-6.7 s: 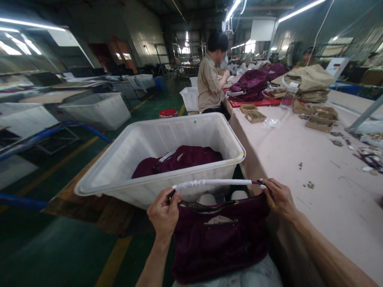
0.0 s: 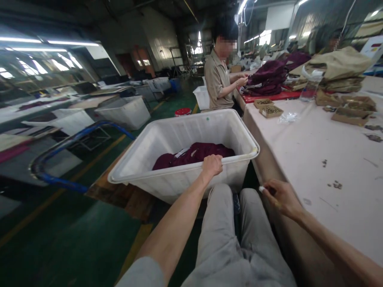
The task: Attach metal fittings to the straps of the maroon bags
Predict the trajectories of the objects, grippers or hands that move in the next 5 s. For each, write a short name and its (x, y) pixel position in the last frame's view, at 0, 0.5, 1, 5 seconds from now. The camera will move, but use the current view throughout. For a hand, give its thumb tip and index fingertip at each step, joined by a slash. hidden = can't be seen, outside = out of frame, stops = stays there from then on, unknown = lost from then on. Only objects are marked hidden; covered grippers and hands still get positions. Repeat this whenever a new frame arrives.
right hand: (264, 189)/(266, 193) (262, 180)/(266, 186) (257, 183)/(260, 188) outside

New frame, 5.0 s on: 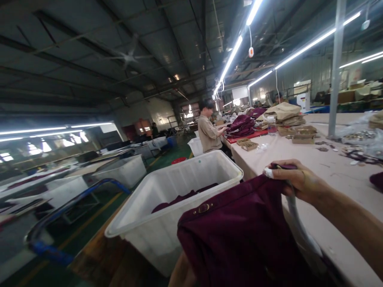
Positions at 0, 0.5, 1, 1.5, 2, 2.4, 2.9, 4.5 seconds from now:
maroon bag with white-wrapped strap: (242, 235) (241, 230) (216, 235) (256, 268) (258, 272) (261, 254) (251, 242) (226, 201)
right hand: (268, 173)/(274, 178) (250, 185)/(258, 194) (256, 198)/(254, 187) (280, 199)/(271, 197) (279, 200)/(273, 203) (280, 198)/(274, 201) (313, 172)/(315, 172) (295, 171)/(298, 175)

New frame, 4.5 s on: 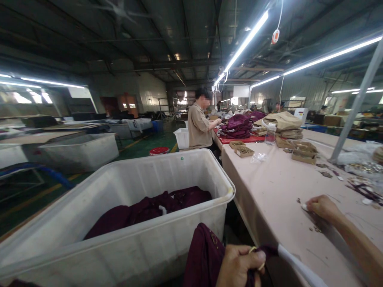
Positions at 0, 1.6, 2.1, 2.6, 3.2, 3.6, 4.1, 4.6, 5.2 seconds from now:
maroon bag with white-wrapped strap: (209, 261) (212, 278) (208, 267) (197, 273) (185, 286) (177, 283) outside outside outside
left hand: (265, 252)/(261, 272) (259, 243)/(259, 256) (257, 245)/(258, 260) (255, 250)/(255, 250) (233, 243)/(236, 238) (228, 244)/(232, 234) (243, 262)/(248, 265) (233, 260)/(237, 259) (234, 264)/(239, 257)
right hand: (307, 207)/(310, 213) (325, 204)/(330, 209) unknown

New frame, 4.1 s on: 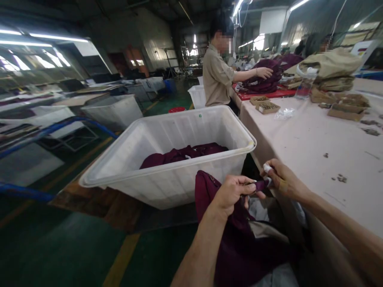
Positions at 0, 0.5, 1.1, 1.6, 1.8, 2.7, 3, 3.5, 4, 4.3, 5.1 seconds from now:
maroon bag with white-wrapped strap: (239, 235) (236, 237) (236, 239) (236, 240) (235, 239) (236, 237) (238, 237) (221, 216) (219, 206) stops
left hand: (260, 185)/(262, 188) (250, 183)/(252, 184) (251, 185)/(254, 183) (253, 185)/(254, 186) (253, 186)/(254, 190) (237, 175)/(250, 183) (240, 173)/(253, 183) (243, 173)/(253, 185) (242, 171)/(251, 182) (242, 171)/(251, 180) (248, 173)/(256, 181)
right hand: (266, 166)/(265, 170) (261, 181)/(257, 182) (259, 184)/(255, 184) (259, 185)/(256, 185) (259, 183)/(254, 182) (253, 192)/(253, 191) (253, 192)/(249, 193) (253, 191)/(248, 194) (253, 192)/(245, 191) (256, 192)/(246, 193) (257, 195)/(249, 195)

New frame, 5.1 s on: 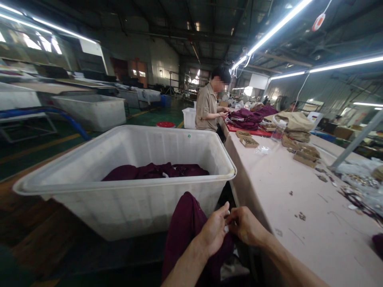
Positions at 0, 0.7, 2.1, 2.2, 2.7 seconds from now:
maroon bag with white-wrapped strap: (194, 241) (196, 243) (211, 267) (208, 269) (211, 271)
left hand: (229, 204)/(235, 214) (239, 219)/(237, 227) (239, 219)/(236, 216) (239, 218)/(236, 216) (233, 211)/(232, 217)
right hand: (234, 230)/(227, 229) (234, 212)/(235, 214) unknown

